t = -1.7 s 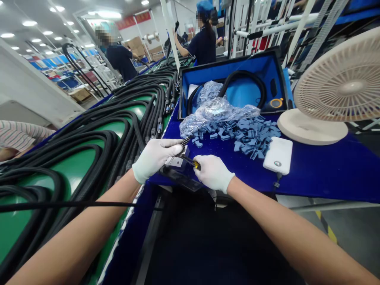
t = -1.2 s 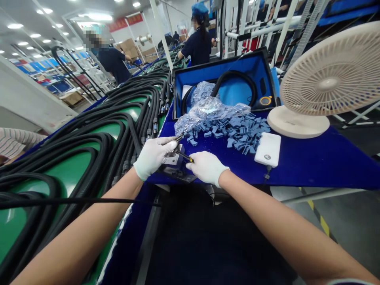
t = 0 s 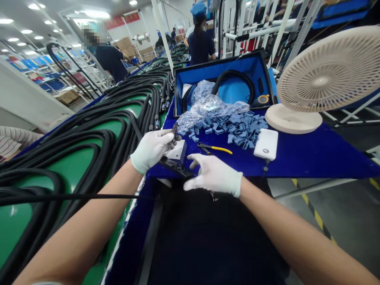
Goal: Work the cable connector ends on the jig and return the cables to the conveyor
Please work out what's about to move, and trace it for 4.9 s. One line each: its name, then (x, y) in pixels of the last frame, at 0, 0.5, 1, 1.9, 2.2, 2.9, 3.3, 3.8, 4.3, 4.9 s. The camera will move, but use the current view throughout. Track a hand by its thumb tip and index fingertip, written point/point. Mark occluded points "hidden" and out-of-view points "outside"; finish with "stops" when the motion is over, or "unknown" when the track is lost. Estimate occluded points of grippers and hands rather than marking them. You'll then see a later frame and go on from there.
black corrugated cable with connector: hidden (184, 152) (191, 154) (177, 147) (154, 150) (133, 119) (142, 117) (142, 118) (142, 119) (99, 154)
small blue plastic clip: hidden hidden hidden hidden hidden hidden hidden hidden (156, 141) (94, 180)
right hand: (185, 182)/(187, 157) (192, 157)/(192, 146) (197, 165)/(193, 150) (205, 144)/(203, 138) (187, 161)/(188, 148) (206, 134)/(204, 132) (195, 136)/(196, 131) (183, 139)/(183, 135) (161, 145)/(168, 148) (164, 149)/(165, 149)

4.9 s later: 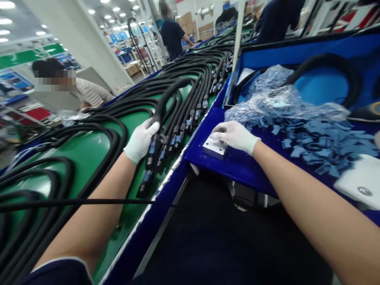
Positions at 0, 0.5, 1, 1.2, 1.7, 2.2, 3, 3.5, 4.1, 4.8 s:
yellow-handled cutting pliers: (271, 160) (271, 160) (271, 160) (271, 160) (254, 155) (230, 147) (230, 150) (247, 142) (276, 162) (276, 162)
black corrugated cable with connector: (157, 123) (150, 152) hidden hidden hidden hidden hidden hidden hidden hidden
black corrugated cable with connector: hidden hidden (166, 137) (204, 168) (206, 157) (215, 152) (225, 153) (228, 146) (251, 152) (245, 161)
small blue plastic clip: (152, 147) (139, 176) hidden hidden hidden hidden hidden hidden hidden hidden
right hand: (213, 136)/(212, 137) (208, 142)/(206, 142) (193, 181)/(184, 163) (222, 187)/(210, 177) (261, 162)/(263, 164) (248, 167)/(237, 164) (244, 163)/(243, 160) (261, 162)/(259, 149) (260, 167)/(264, 144) (262, 174)/(267, 156)

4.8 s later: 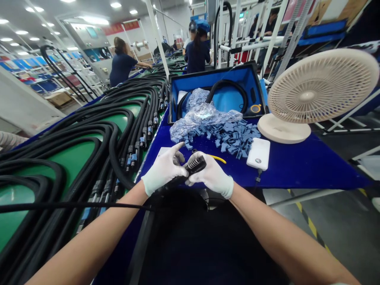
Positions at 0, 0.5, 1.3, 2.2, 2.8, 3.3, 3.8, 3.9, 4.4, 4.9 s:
yellow-handled cutting pliers: (218, 159) (218, 159) (218, 159) (218, 159) (218, 159) (218, 159) (203, 156) (200, 160) (173, 167) (179, 173)
black corrugated cable with connector: (181, 172) (106, 158) (136, 125) (75, 196) (85, 208) hidden hidden hidden hidden hidden
black corrugated cable with connector: hidden hidden hidden hidden outside (85, 180) (151, 187) (150, 185) stops
left hand: (187, 172)/(184, 144) (129, 152)/(129, 149) (152, 135)/(152, 134) (75, 195)/(84, 194) outside (88, 170)/(78, 165) (153, 177)/(155, 171) (154, 171)/(156, 165) (156, 161)/(159, 155) (158, 156)/(168, 155)
right hand: (191, 179)/(192, 163) (182, 158)/(181, 156) (165, 149)/(164, 149) (158, 158)/(158, 158) (142, 176)/(142, 176) (144, 206)/(130, 200) (204, 167)/(210, 163) (204, 166)/(206, 165) (174, 181)/(155, 176) (178, 184)/(177, 181)

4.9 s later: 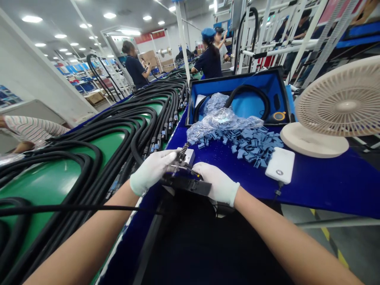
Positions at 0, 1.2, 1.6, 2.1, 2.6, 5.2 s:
yellow-handled cutting pliers: (195, 173) (231, 160) stops
black corrugated cable with connector: (169, 178) (178, 170) (192, 171) (179, 166) (140, 137) hidden
left hand: (179, 154)/(187, 154) (186, 152)/(189, 145) (194, 172)/(200, 169) (191, 174)/(187, 173) (159, 139)/(159, 138) unknown
right hand: (194, 183)/(194, 181) (199, 181)/(198, 160) (197, 181)/(193, 157) (198, 176)/(199, 162) (225, 141)/(223, 142) (136, 205)/(134, 184)

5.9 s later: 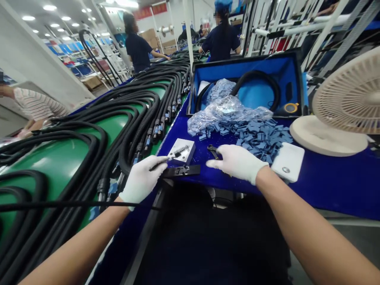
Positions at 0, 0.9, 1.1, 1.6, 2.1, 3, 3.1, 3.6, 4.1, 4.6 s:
yellow-handled cutting pliers: (214, 153) (193, 164) (196, 166) (197, 164) (197, 164) (232, 158) stops
black corrugated cable with connector: (166, 171) (167, 174) (168, 174) (175, 174) (173, 174) (195, 171) (192, 170) (167, 163) (136, 110) (155, 115)
left hand: (167, 165)/(171, 160) (176, 152)/(178, 148) (177, 153)/(179, 149) (191, 146)/(189, 138) (188, 144)/(188, 138) (197, 174)/(204, 174) (196, 176)/(206, 162) (175, 171)/(179, 176) (160, 120)/(160, 118) (169, 122)/(167, 124)
right hand: (206, 167)/(213, 164) (188, 177)/(177, 168) (189, 179)/(181, 169) (195, 175)/(193, 163) (200, 169)/(196, 165) (202, 185)/(196, 157) (202, 186)/(195, 158) (194, 182)/(189, 163) (203, 142)/(201, 138) (188, 141)/(190, 137)

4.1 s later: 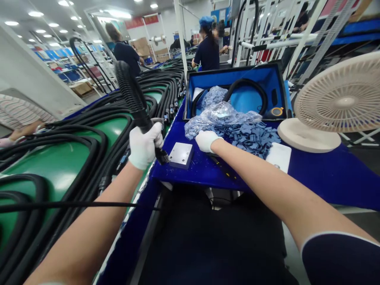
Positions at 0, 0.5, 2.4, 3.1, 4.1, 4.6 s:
yellow-handled cutting pliers: (223, 168) (223, 168) (223, 168) (216, 159) (199, 167) (200, 165)
black corrugated cable with connector: (141, 117) (156, 121) hidden hidden hidden hidden
black corrugated cable with connector: hidden hidden hidden (165, 182) (175, 175) (176, 171)
left hand: (163, 126)/(163, 124) (170, 127)/(168, 130) unknown
right hand: (201, 145)/(199, 142) (188, 145)/(189, 141) (131, 216)/(122, 194) (217, 171)/(223, 168) (209, 177)/(201, 176) (204, 171)/(203, 172)

